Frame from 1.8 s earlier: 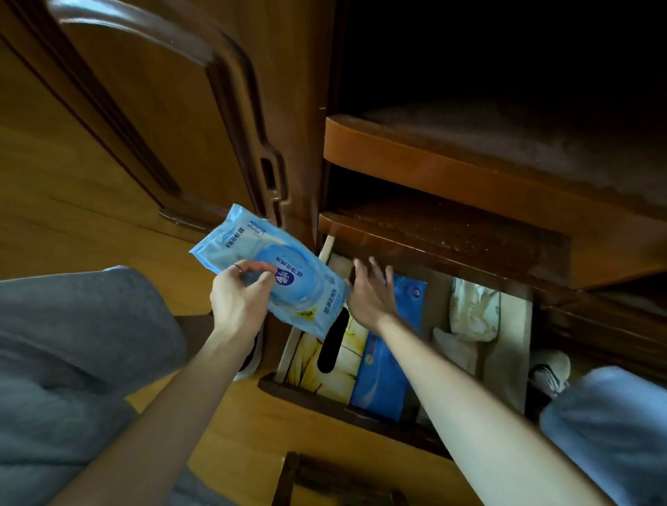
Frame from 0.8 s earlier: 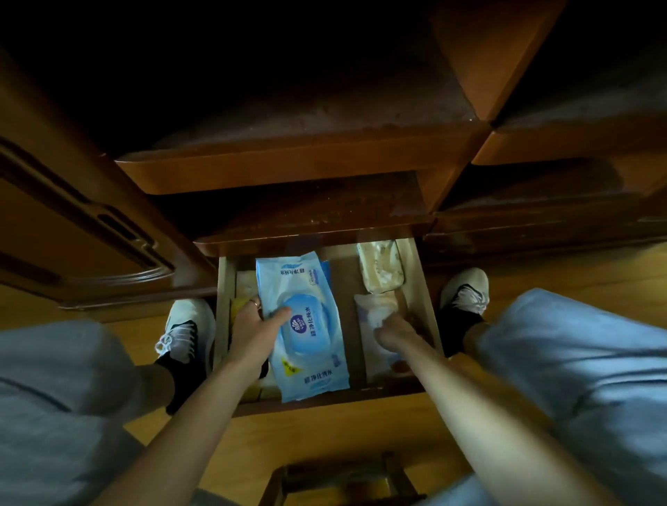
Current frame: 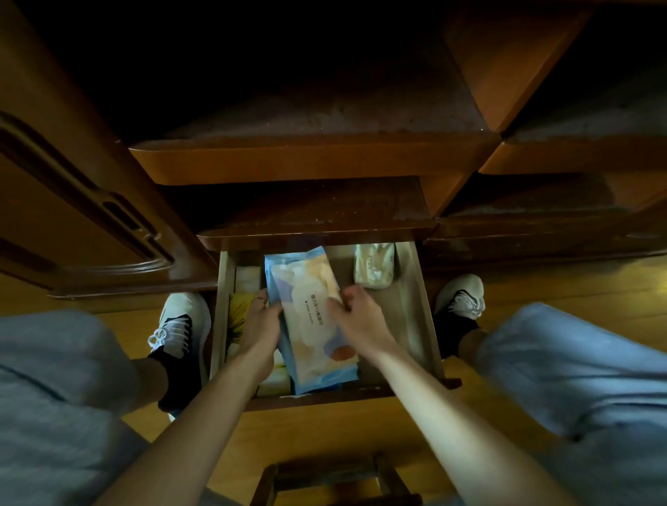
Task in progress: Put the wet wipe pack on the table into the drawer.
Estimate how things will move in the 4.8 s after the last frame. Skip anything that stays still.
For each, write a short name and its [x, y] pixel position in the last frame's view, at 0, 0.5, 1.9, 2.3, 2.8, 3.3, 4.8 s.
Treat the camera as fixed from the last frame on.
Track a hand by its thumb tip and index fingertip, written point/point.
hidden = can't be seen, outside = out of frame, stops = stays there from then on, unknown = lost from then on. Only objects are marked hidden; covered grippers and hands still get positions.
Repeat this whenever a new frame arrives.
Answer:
light blue wet wipe pack: [292, 318] [303, 316] [296, 301] [357, 308] [377, 320] [376, 318] [368, 320]
cream kitchen wipe pack: [317, 317] [294, 319] [302, 314] [365, 323] [395, 334] stops
pale yellow and blue soft tissue pack: [374, 265] [374, 265] [379, 264] [424, 281] [424, 289] [417, 289] [370, 259]
left hand: [282, 294]/[291, 293] [268, 286]/[286, 300] [294, 295]/[285, 293] [357, 308]/[344, 298] [382, 332]/[361, 321] [375, 329]/[368, 314] [319, 341]/[317, 317]
right hand: [326, 300]/[334, 300] [305, 304]/[308, 302] [370, 288]/[368, 282] [445, 283]/[432, 279] [443, 291]/[436, 286] [430, 288]/[423, 283] [370, 305]/[371, 276]

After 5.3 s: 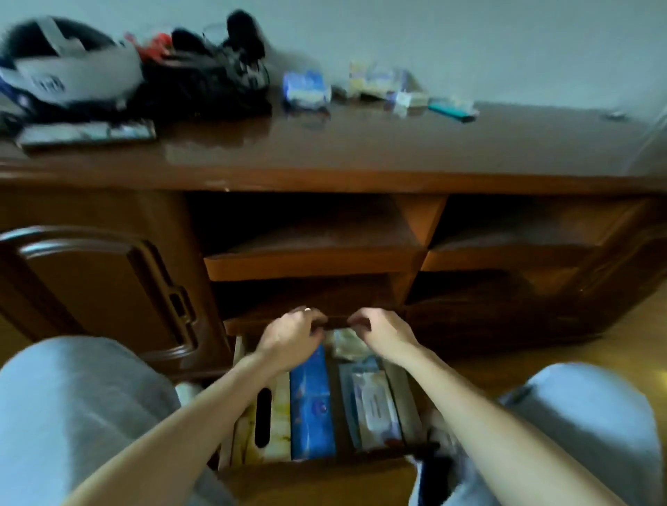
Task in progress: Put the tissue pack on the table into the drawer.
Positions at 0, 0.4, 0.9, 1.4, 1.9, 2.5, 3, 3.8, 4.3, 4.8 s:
purple and cream wipe pack: [377, 80] [377, 80] [377, 80] [377, 80] [383, 86] [364, 115] [327, 164] [370, 385] [373, 394] [379, 409]
small white packet with red print: [342, 93] [342, 93] [342, 93] hidden hidden hidden [314, 218] [306, 408] [321, 419] [314, 417]
small cream pocket tissue pack: [411, 100] [411, 100] [411, 100] [398, 103] [397, 114] [395, 134] [379, 179] hidden hidden hidden
left hand: [321, 326]/[325, 317] [337, 133]/[348, 133] [353, 85]/[358, 82] [372, 98]/[364, 85] [368, 100]/[361, 104] [337, 133]/[339, 125] [306, 171]/[313, 181] [303, 370]/[305, 376] [322, 380]/[322, 383] [314, 379]/[313, 381]
right hand: [354, 324]/[347, 321] [418, 167]/[406, 166] [399, 115]/[408, 102] [393, 99]/[399, 97] [391, 109]/[396, 111] [383, 129]/[385, 113] [345, 189]/[357, 167] [379, 384]/[390, 384] [378, 391]/[377, 376] [366, 409]/[365, 382]

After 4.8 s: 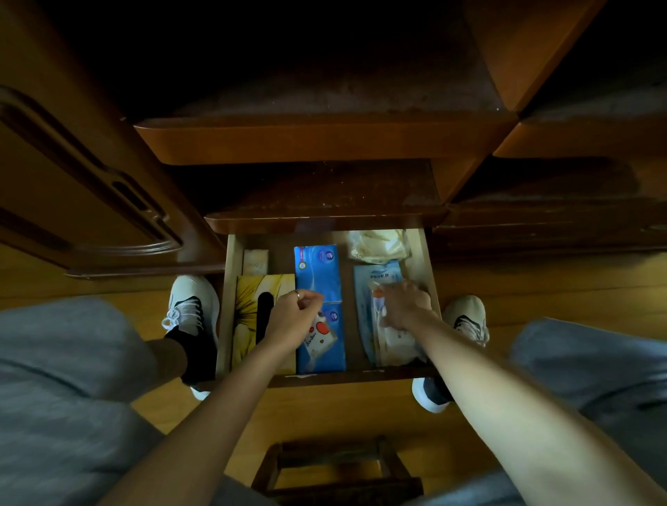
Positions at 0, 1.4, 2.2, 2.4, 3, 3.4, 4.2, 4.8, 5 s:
small cream pocket tissue pack: hidden [316, 298] [275, 263] [271, 255] [275, 257] [281, 260] stops
left hand: [321, 294]/[321, 296] [318, 285]/[334, 291] [206, 275]/[204, 277] [222, 296]/[219, 295] [224, 297]/[220, 296] [225, 296]/[220, 295] [225, 303]/[225, 305] [238, 327]/[224, 324] [240, 330]/[226, 328]
right hand: [383, 321]/[384, 291] [296, 327]/[304, 287] [268, 282]/[285, 250] [270, 271]/[281, 240] [264, 270]/[279, 242] [283, 265]/[286, 246] [318, 288]/[332, 250] [319, 309]/[327, 299] [321, 313]/[328, 306]

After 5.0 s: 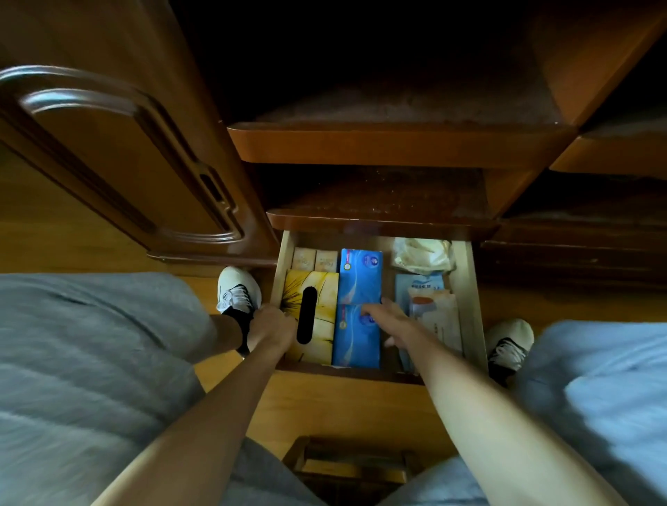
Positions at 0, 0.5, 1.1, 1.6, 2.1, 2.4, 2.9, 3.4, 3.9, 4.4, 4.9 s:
blue soft tissue pack: hidden outside outside outside outside outside outside [371, 215] [373, 314] [405, 264] [431, 252]
small yellow pocket tissue pack: hidden outside outside outside outside outside outside [459, 192] [429, 302] [464, 309] [463, 309]
left hand: [285, 317]/[272, 314] [330, 261]/[325, 238] outside outside outside outside outside [359, 123]/[354, 171] [371, 299]/[357, 286] [383, 271]/[382, 266] [413, 250]/[413, 252]
right hand: [361, 312]/[367, 306] [388, 268]/[388, 251] outside outside outside outside outside [441, 186]/[424, 163] [389, 310]/[397, 299] [444, 282]/[437, 288] [446, 288]/[440, 289]

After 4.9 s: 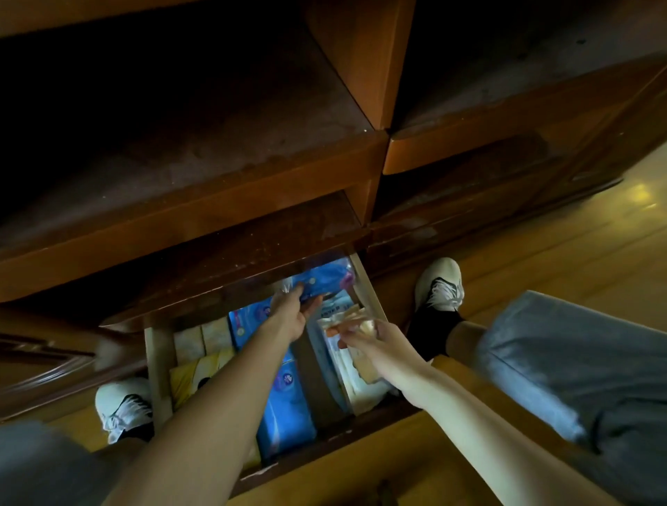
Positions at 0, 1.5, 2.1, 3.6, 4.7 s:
small yellow pocket tissue pack: [364, 349] [349, 345] [353, 341] [203, 384] hidden
left hand: [304, 283]/[305, 284] [302, 277]/[277, 283] [331, 300]/[329, 259] [191, 366]/[199, 366] [203, 342]/[201, 329]
right hand: [340, 330]/[336, 332] [327, 331]/[327, 331] [335, 313]/[329, 321] [232, 391]/[202, 360] [278, 363]/[287, 320]

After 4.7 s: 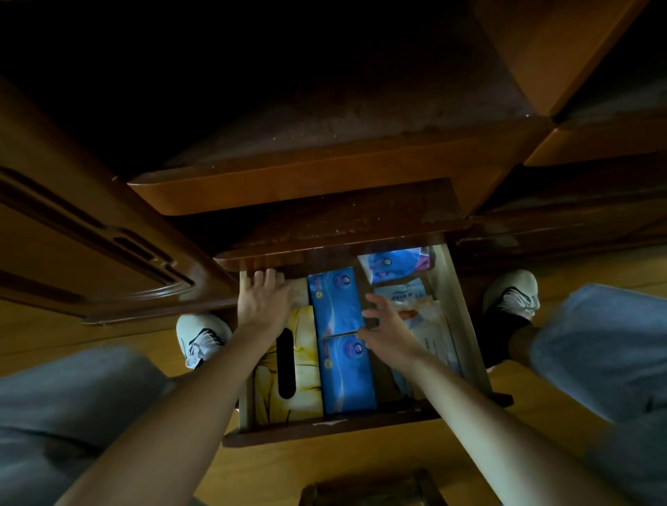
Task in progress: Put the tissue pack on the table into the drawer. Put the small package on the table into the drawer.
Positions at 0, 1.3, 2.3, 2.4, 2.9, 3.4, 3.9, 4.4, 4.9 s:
left hand: [286, 296]/[285, 284] [300, 328]/[297, 315] outside outside outside outside outside outside outside
right hand: [356, 331]/[367, 293] [382, 405]/[389, 410] outside outside outside outside outside outside outside

